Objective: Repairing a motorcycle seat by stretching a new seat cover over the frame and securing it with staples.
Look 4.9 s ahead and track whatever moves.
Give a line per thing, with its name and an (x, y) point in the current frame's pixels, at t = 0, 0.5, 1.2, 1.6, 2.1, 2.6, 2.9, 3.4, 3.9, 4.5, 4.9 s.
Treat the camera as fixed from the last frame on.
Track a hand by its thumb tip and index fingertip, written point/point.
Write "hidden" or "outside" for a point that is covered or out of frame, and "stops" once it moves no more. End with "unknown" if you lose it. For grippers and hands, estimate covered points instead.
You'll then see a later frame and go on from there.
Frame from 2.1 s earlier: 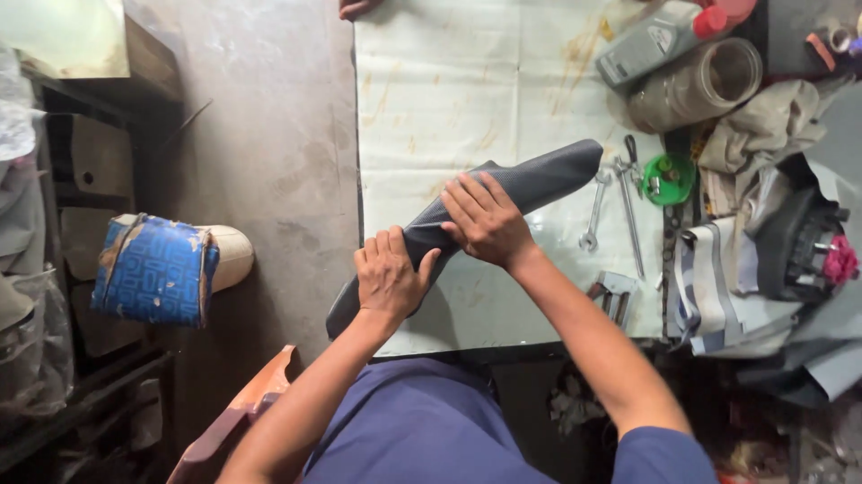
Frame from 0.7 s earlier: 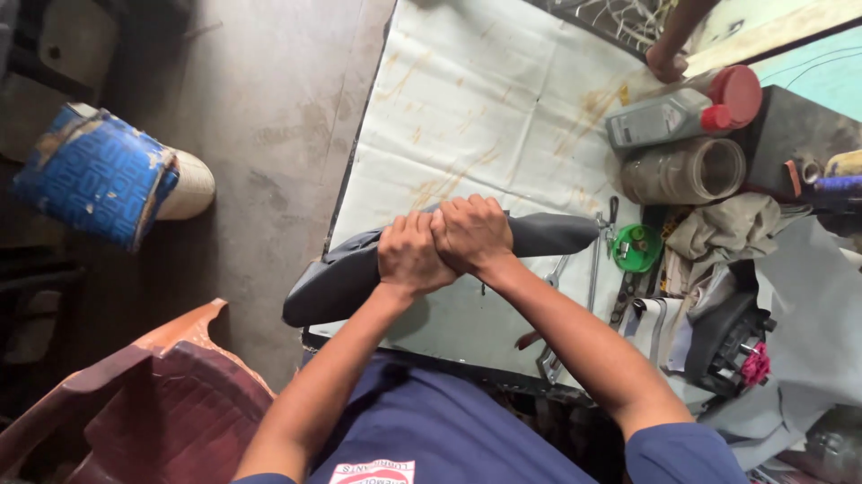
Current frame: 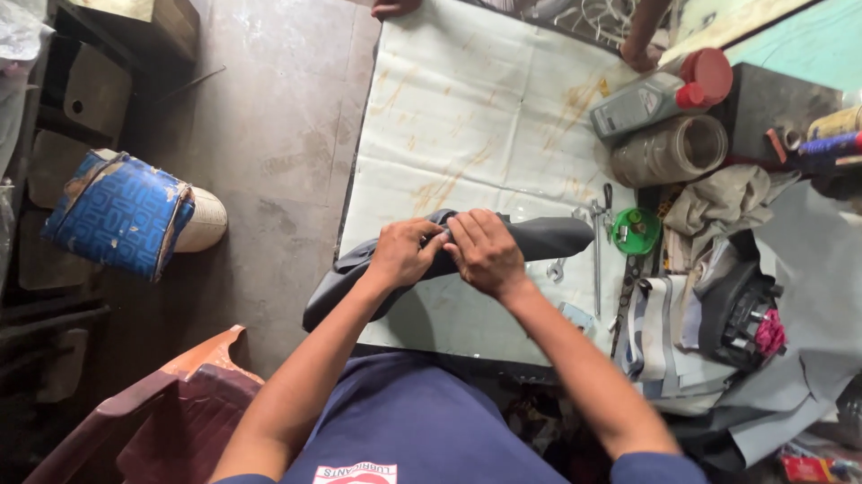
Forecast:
motorcycle seat with dark grey cover: (442, 255) (440, 268) (454, 280) (443, 288) (441, 298) (442, 305) (438, 298) (445, 293) (444, 297) (448, 273) (442, 267)
silver staple gun with red grip: (576, 320) (576, 320) (571, 306) (580, 325) (479, 374) (476, 359) (482, 369) (476, 368) (457, 360) (522, 419) (562, 318)
left hand: (444, 236)/(440, 231) (450, 309)/(447, 288) (447, 349)/(457, 338) (430, 366)/(452, 351) (444, 358)/(455, 345) (440, 356)/(457, 338) (433, 363)/(450, 348) (438, 364)/(458, 336) (433, 348)/(453, 320) (446, 342)/(450, 274) (454, 343)/(469, 314)
right hand: (450, 240)/(455, 213) (451, 275)/(467, 285) (546, 309)/(561, 325) (571, 337)/(579, 326) (478, 394)/(488, 394) (470, 374)/(484, 375) (474, 394)/(478, 380) (475, 386)/(476, 382) (451, 374)/(462, 374) (509, 427)/(513, 434) (528, 327)/(554, 305)

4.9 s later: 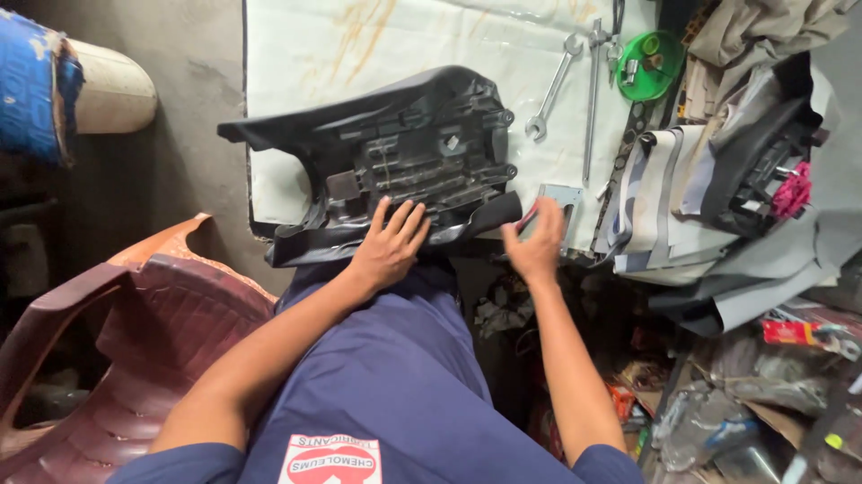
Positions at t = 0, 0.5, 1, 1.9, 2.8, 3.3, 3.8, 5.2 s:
motorcycle seat with dark grey cover: (391, 161) (452, 182) (416, 141) (415, 147) (424, 132) (429, 141) (399, 17) (340, 98)
silver staple gun with red grip: (555, 211) (556, 211) (556, 211) (556, 211) (556, 211) (556, 211) (556, 211) (409, 221)
left hand: (413, 251)/(427, 218) (393, 161)/(383, 164) (339, 109)/(333, 111) (422, 48)/(390, 63) (436, 116)/(383, 65) (435, 80)/(406, 75) (431, 152)/(438, 145) (337, 194)/(361, 191)
right hand: (509, 225)/(541, 198) (557, 176)/(638, 125) (443, 84)/(482, 47) (378, 102)/(410, 65) (382, 69)/(396, 66) (388, 65)/(403, 63) (459, 127)/(479, 129) (409, 248)/(394, 229)

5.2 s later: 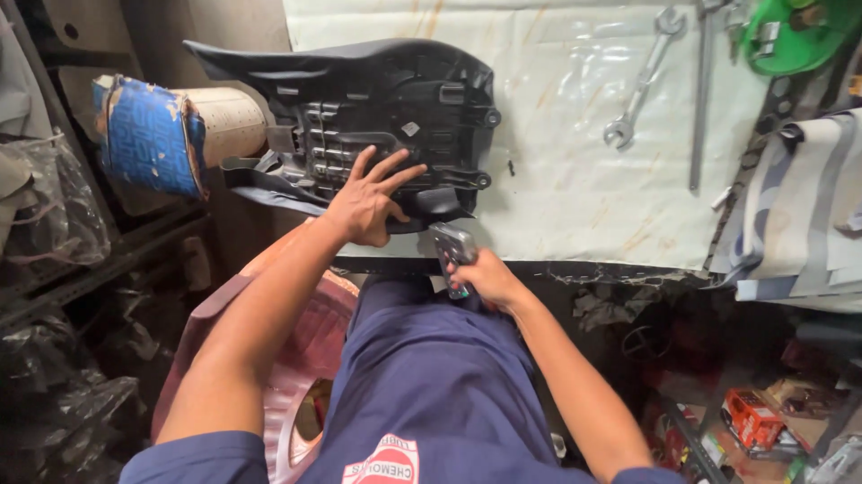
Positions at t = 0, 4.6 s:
motorcycle seat with dark grey cover: (370, 132) (450, 87)
silver staple gun with red grip: (455, 255) (593, 157)
left hand: (379, 233)/(404, 225) (578, 150)/(572, 157)
right hand: (461, 279)/(445, 257) outside

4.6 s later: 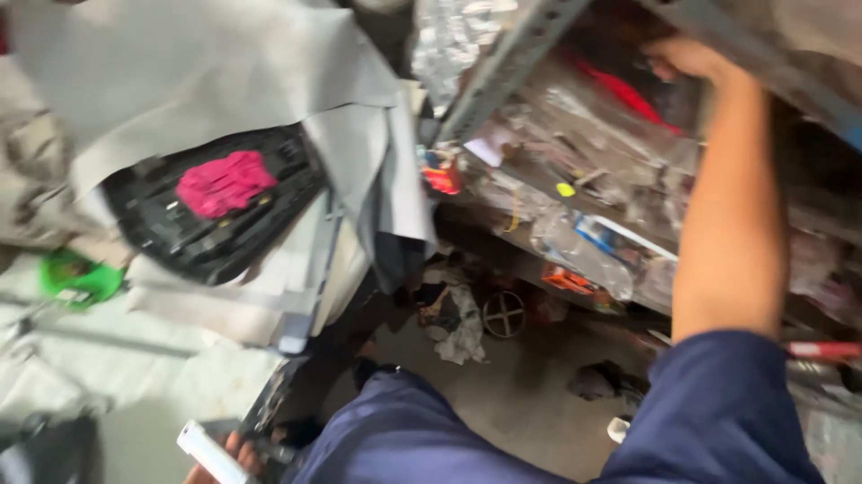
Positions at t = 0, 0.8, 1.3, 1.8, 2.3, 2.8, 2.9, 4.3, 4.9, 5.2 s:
motorcycle seat with dark grey cover: (47, 454) (47, 454) (47, 454) (47, 454) (47, 454) (47, 454) (47, 454) (47, 454) (156, 460) (186, 446)
silver staple gun with red grip: (215, 454) (276, 455) outside outside outside outside outside outside (257, 396) (261, 412)
left hand: (211, 455)/(231, 439) (306, 480)/(268, 449) outside outside outside outside outside outside outside outside
right hand: (650, 32)/(661, 53) (370, 457)/(370, 452) outside outside/(298, 481) outside outside outside outside (225, 386)/(226, 352) outside/(149, 436)

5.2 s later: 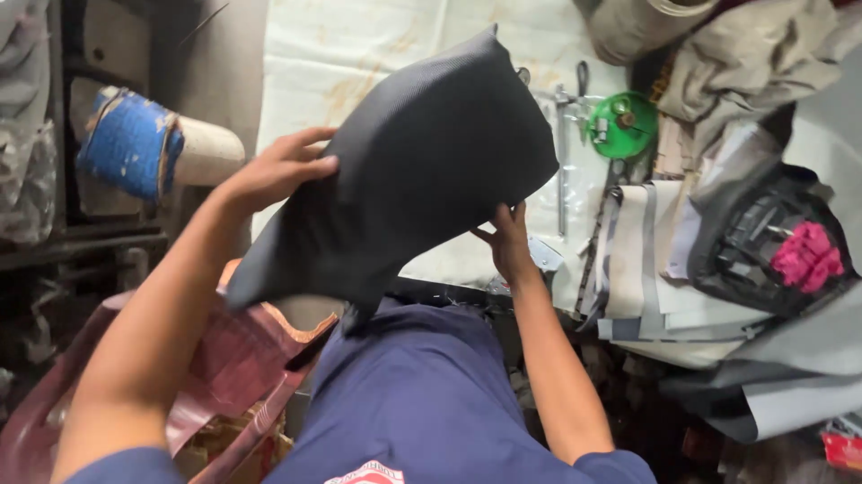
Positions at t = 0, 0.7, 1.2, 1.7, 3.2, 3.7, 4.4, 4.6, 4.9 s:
motorcycle seat with dark grey cover: (404, 175) (385, 150) (381, 157) (362, 148) (347, 164) (149, 82) (380, 208) (341, 202) (356, 208)
left hand: (333, 163)/(340, 132) (387, 104)/(361, 65) (386, 98)/(369, 106) (376, 96)/(377, 110) (389, 117)/(374, 109) (218, 105)/outside (432, 261)/(453, 241) (422, 257)/(438, 240) (424, 268)/(436, 246)
right hand: (504, 205)/(508, 184) (303, 244)/(323, 215) (324, 179)/(353, 147) (369, 105)/(372, 81) (387, 72)/(398, 85) (243, 23)/outside (518, 256)/(535, 240) (507, 257)/(541, 262) (493, 266)/(530, 260)

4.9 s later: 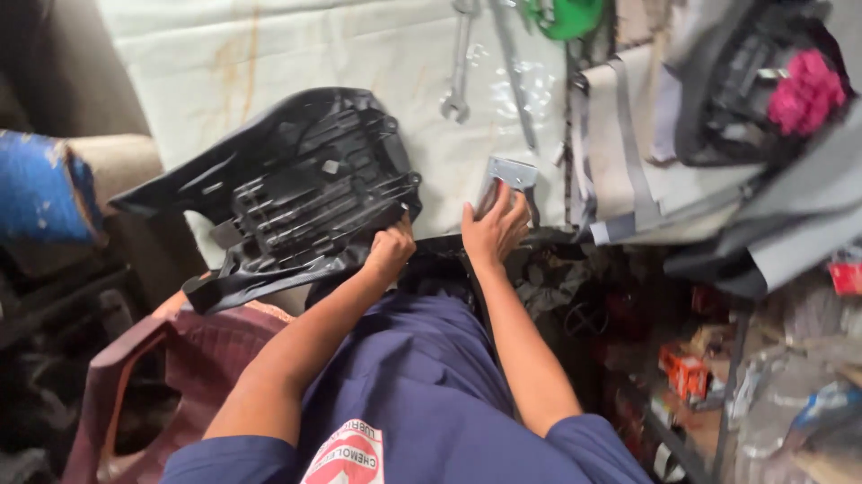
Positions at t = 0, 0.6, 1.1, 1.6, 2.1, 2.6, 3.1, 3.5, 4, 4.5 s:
motorcycle seat with dark grey cover: (296, 195) (304, 194) (302, 190) (308, 196) (306, 193) (300, 189) (290, 180) (286, 184) (251, 192) (345, 180)
left hand: (395, 232)/(398, 205) (407, 233)/(405, 211) (402, 237)/(404, 216) (407, 238)/(411, 212) (410, 243)/(411, 216) (408, 245)/(403, 234) (399, 235)/(406, 202) (352, 244)/(345, 204) (169, 221)/(111, 138) (269, 140)/(242, 132)
right hand: (463, 207)/(499, 187) (421, 211)/(422, 209) (418, 196)/(426, 196) (424, 198)/(436, 203) (416, 208)/(430, 216) (419, 218)/(424, 210) (422, 192)/(433, 194) (415, 185)/(424, 186) (447, 145)/(436, 144) (394, 172)/(427, 165)

